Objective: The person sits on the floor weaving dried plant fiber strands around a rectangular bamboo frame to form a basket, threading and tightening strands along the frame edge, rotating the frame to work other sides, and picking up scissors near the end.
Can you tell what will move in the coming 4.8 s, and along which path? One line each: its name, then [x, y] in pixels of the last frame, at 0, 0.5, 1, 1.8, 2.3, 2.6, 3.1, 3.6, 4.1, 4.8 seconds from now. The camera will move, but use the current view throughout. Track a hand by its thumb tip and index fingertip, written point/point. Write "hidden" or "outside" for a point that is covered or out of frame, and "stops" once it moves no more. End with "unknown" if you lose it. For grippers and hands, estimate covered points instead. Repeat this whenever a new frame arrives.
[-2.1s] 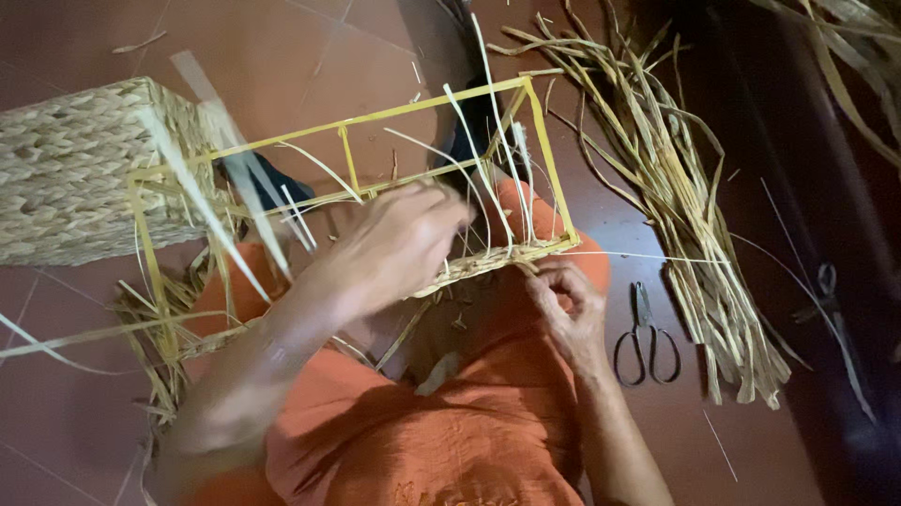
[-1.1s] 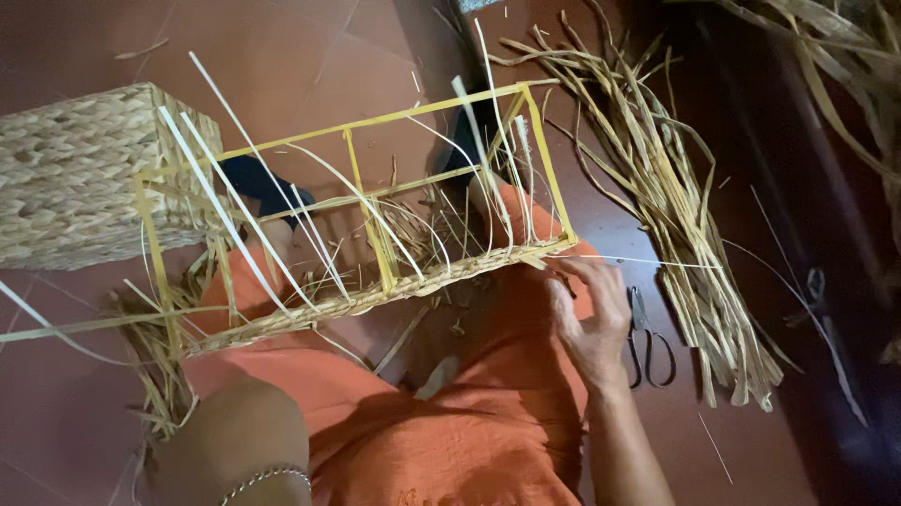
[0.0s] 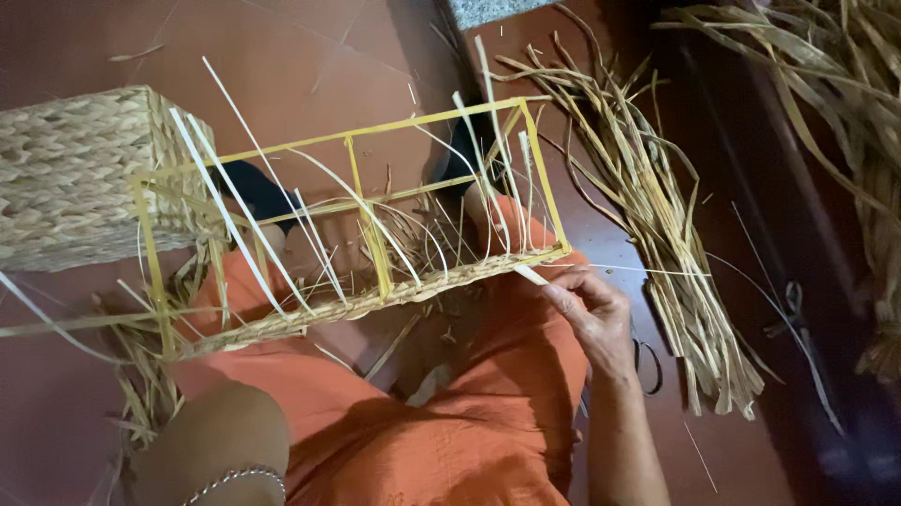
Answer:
partly woven basket on yellow frame: [359, 231] [377, 234] [391, 223] [372, 229] [385, 228] [379, 228] stops
dried fiber weaving strand: [531, 275] [559, 327] [565, 258] [543, 287] [516, 273] [547, 263] [527, 218] [524, 214] [537, 232] [536, 239]
left hand: [353, 427]/[389, 414] [492, 214]/[512, 185] [521, 244]/[553, 213] [529, 255]/[534, 245] [520, 275]/[554, 227] [527, 240]/[538, 216] [531, 173]/[523, 153] [502, 184]/[536, 163] [543, 225]/[547, 223] [552, 256]/[550, 241]
right hand: [549, 291]/[552, 286] [570, 324]/[569, 301] [576, 263]/[588, 246] [559, 304]/[565, 293] [542, 283]/[540, 258] [579, 268]/[580, 255] [570, 273]/[609, 244] [554, 266]/[587, 237] [554, 264]/[589, 235] [554, 263]/[595, 238]

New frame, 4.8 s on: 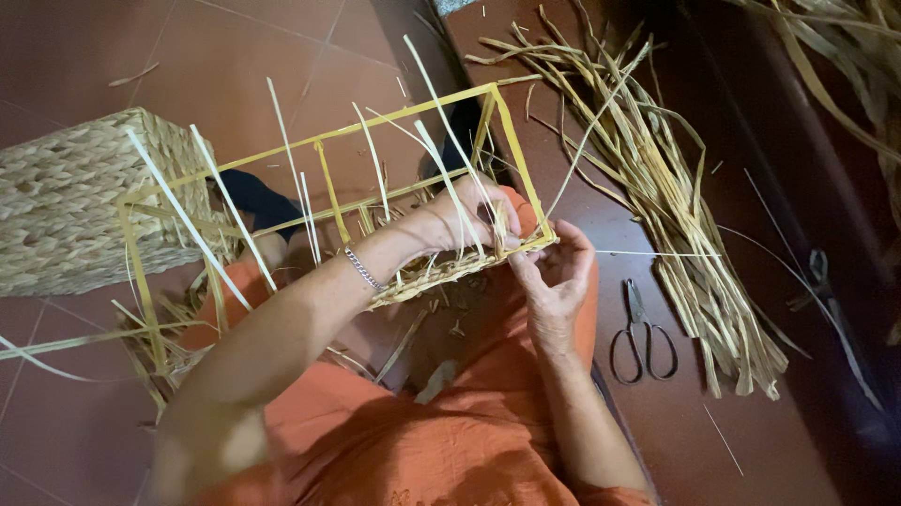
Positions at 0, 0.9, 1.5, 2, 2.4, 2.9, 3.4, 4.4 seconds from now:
dried fiber weaving strand: [500, 232] [500, 244] [505, 256] [517, 265] [531, 282] [521, 264] [532, 279] [523, 234]
left hand: [515, 248]/[513, 232] [508, 252]/[508, 245] [509, 256]/[502, 245] [500, 255]/[505, 251] [506, 237]/[501, 245] [515, 237]/[509, 243] [519, 240]/[522, 243] [513, 239]/[520, 218]
right hand: [515, 255]/[557, 226] [515, 266]/[533, 261] [508, 263]/[515, 260] [529, 284]/[537, 288] [558, 306]/[563, 306] [522, 277]/[533, 270] [544, 298]/[545, 292] [533, 244]/[532, 256]

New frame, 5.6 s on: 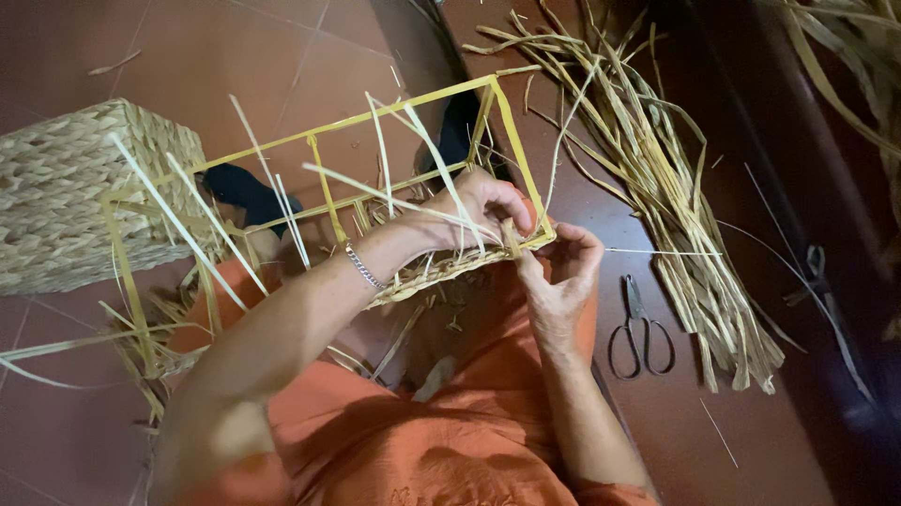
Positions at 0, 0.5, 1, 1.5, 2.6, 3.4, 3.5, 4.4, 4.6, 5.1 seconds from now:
dried fiber weaving strand: [510, 236] [512, 237] [514, 244] [514, 244] [526, 254] [526, 256] [525, 243] [507, 215] [494, 215] [487, 234]
left hand: [513, 244]/[520, 231] [513, 236]/[528, 222] [513, 246]/[509, 236] [512, 242]/[514, 238] [503, 273]/[513, 245] [508, 241]/[537, 230] [511, 245]/[538, 230] [488, 205]/[515, 184] [479, 195]/[483, 187] [486, 233]/[492, 226]
right hand: [520, 251]/[562, 230] [522, 256]/[537, 253] [522, 261]/[534, 254] [519, 261]/[527, 263] [533, 259]/[542, 262] [511, 284]/[525, 232] [506, 293]/[527, 232] [527, 242]/[538, 226] [521, 241]/[530, 229] [504, 245]/[514, 235]

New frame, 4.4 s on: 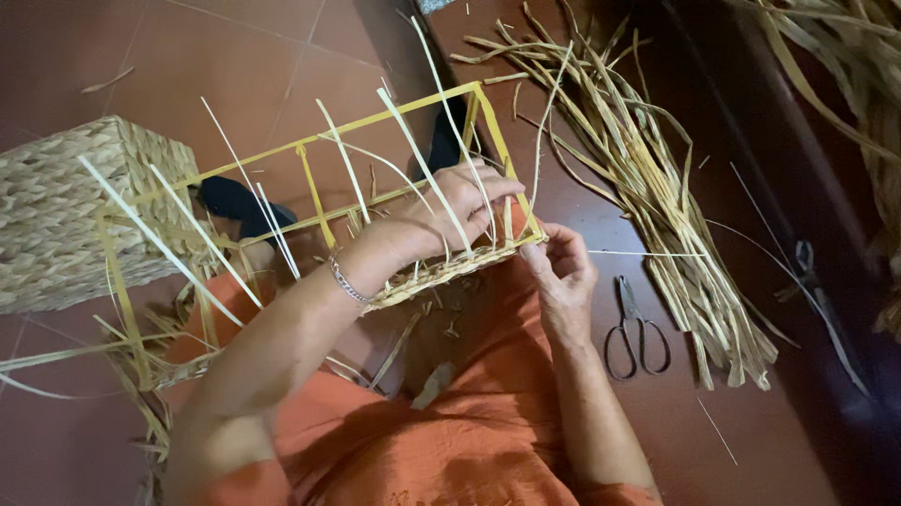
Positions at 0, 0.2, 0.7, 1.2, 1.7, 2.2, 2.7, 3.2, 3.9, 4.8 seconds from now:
partly woven basket on yellow frame: [327, 232] [323, 232] [315, 241] [309, 247] stops
dried fiber weaving strand: [508, 221] [495, 221] [488, 240] [474, 248] [466, 256] [485, 270] [504, 277] [482, 247] [464, 247] [468, 254]
left hand: [489, 210]/[516, 189] [480, 201]/[483, 193] [487, 239]/[493, 232] [472, 248]/[471, 246] [465, 257]/[473, 249] [455, 275]/[470, 263] [471, 255]/[474, 254] [478, 256]/[478, 251] [448, 244]/[461, 240] [466, 251]/[464, 244]
right hand: [529, 248]/[540, 230] [523, 246]/[532, 234] [506, 251]/[515, 240] [485, 264]/[499, 262] [470, 273]/[480, 271] [497, 277]/[500, 281] [528, 289]/[532, 291] [508, 258]/[509, 254] [480, 265]/[497, 252] [474, 269]/[484, 264]

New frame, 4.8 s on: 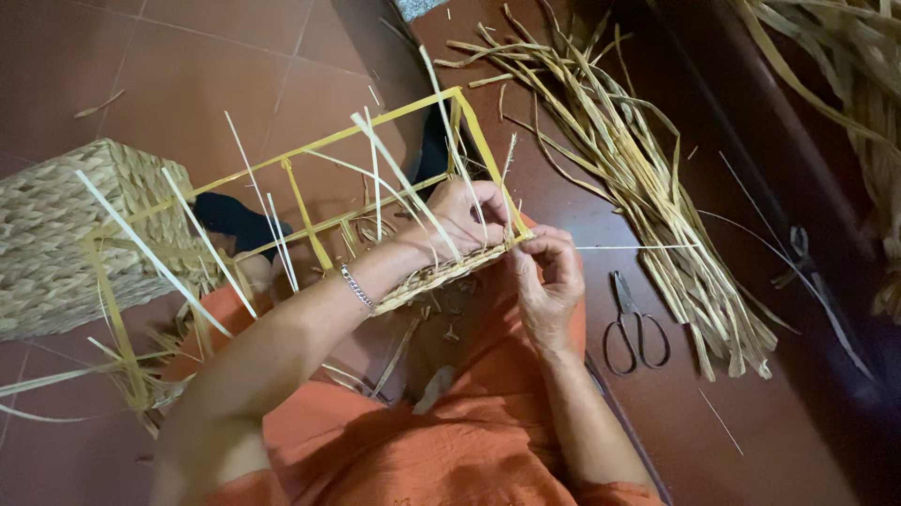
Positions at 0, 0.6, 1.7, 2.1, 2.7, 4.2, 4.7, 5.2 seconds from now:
partly woven basket on yellow frame: [313, 242] [315, 243] [322, 241] [320, 241] [318, 235] [321, 236] [326, 237] [330, 235]
dried fiber weaving strand: [508, 236] [514, 241] [550, 243] [538, 223] [521, 230] [524, 236] [535, 237] [552, 237]
left hand: [504, 232]/[502, 224] [511, 239]/[510, 228] [526, 240]/[529, 231] [525, 233]/[525, 227] [517, 227]/[530, 222] [522, 230]/[507, 234] [530, 226]/[526, 227] [533, 207]/[530, 215]
right hand: [516, 253]/[529, 247] [517, 253]/[528, 245] [571, 249]/[588, 242] [563, 239]/[574, 213] [529, 245]/[544, 225] [524, 245]/[536, 237] [536, 249]/[547, 242] [562, 239]/[573, 239]

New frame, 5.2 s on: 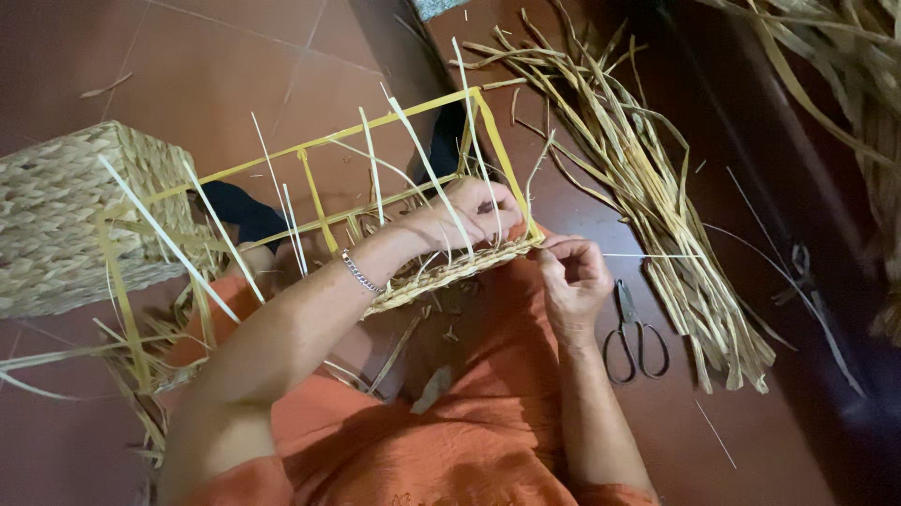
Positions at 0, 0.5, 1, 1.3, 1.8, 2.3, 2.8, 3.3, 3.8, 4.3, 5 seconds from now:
partly woven basket on yellow frame: [324, 233] [375, 239] [399, 206] [399, 190] [377, 186] [387, 182] [405, 163] [362, 193] [357, 247] [364, 225] [346, 190]
black scissors: [632, 329] [632, 329] [632, 329] [632, 329] [632, 329] [632, 329] [632, 329] [632, 329] [632, 329] [638, 312] [406, 290]
left hand: [518, 219]/[515, 227] [423, 155]/[425, 132] [244, 338]/[232, 325] [251, 280]/[257, 275] [207, 229]/[204, 237] [193, 221]/[210, 228] [167, 229]/[170, 228] [269, 240]/[255, 232] [244, 328]/[236, 332] [267, 301]/[267, 287] [251, 273]/[265, 258]
right hand: [544, 251]/[554, 252] [566, 229]/[586, 224] [596, 163]/[600, 170] [598, 121]/[600, 129] [561, 56]/[567, 93] [583, 42]/[583, 72] [561, 46]/[553, 50] [660, 142]/[654, 139] [674, 312]/[679, 308] [655, 327]/[674, 313] [520, 235]/[487, 223]

